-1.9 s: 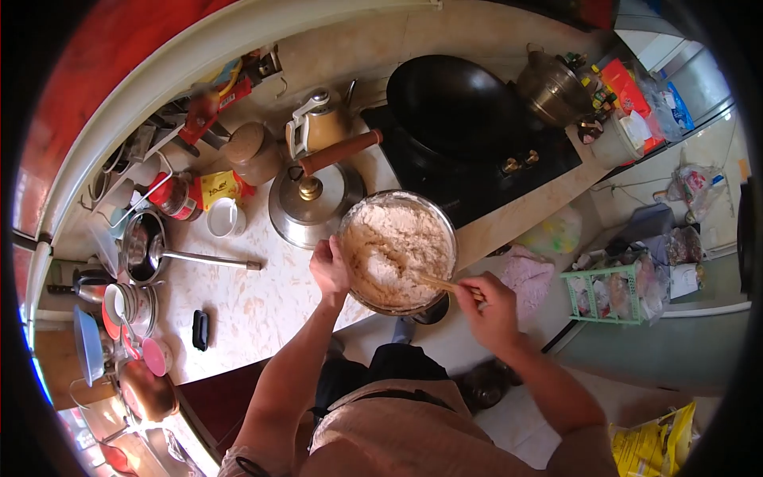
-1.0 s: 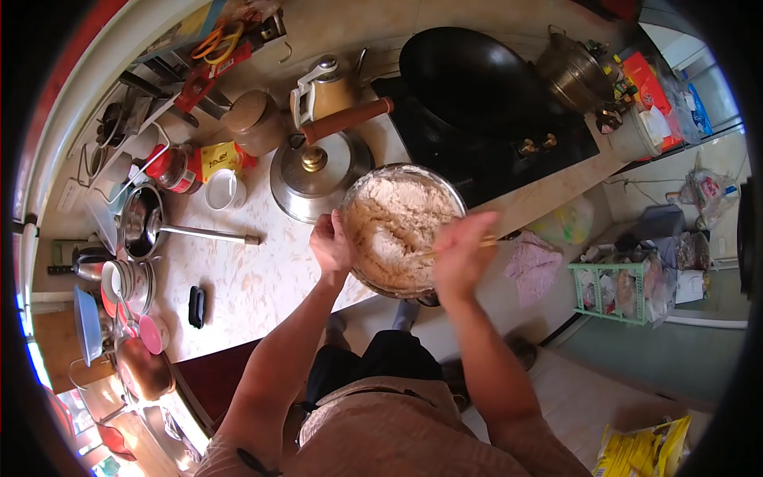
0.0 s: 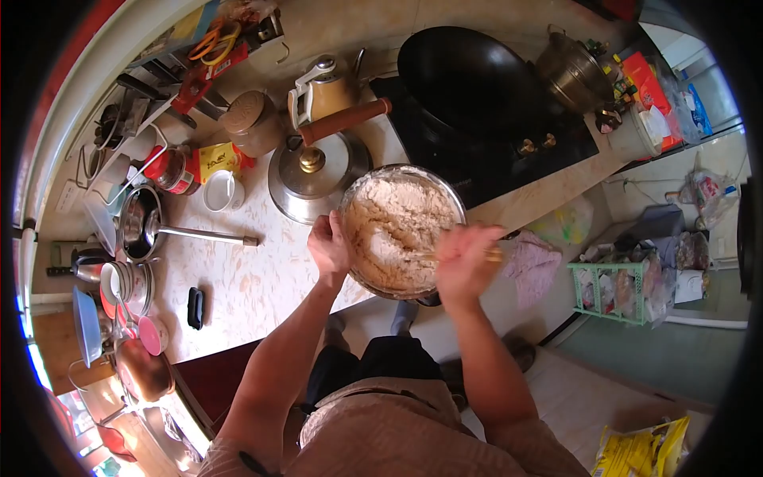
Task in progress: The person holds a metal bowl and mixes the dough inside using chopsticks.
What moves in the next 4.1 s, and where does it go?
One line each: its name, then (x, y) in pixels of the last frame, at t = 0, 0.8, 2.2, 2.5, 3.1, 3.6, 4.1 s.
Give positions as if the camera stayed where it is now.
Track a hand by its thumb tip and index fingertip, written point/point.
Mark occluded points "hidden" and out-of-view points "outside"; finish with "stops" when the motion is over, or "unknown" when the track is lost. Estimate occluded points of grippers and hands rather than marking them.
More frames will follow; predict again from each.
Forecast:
wooden chopsticks: (455, 255) (447, 261) (428, 274) (428, 269) (417, 274) (405, 272) (394, 289)
right hand: (502, 228)/(466, 252) (488, 234)/(459, 259) (446, 258)/(436, 288) (440, 243)/(429, 277) (429, 257)/(417, 281) (408, 255)/(404, 281) (389, 272)/(389, 288)

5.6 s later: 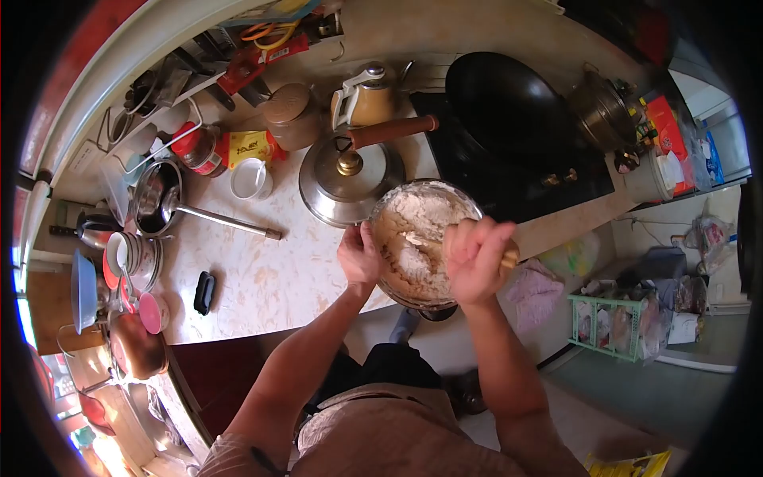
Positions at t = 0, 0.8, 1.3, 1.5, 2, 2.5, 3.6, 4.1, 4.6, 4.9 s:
wooden chopsticks: (459, 249) (447, 226) (457, 225) (473, 227) (495, 242) (509, 261) (487, 270) (483, 282) (500, 251) (481, 247)
right hand: (509, 226)/(476, 256) (475, 179)/(456, 217) (478, 180)/(463, 214) (503, 182)/(480, 214) (531, 209)/(501, 235) (546, 234)/(516, 258) (508, 248)/(489, 270) (499, 290)/(498, 291) (526, 270)/(523, 265) (504, 268)/(502, 267)

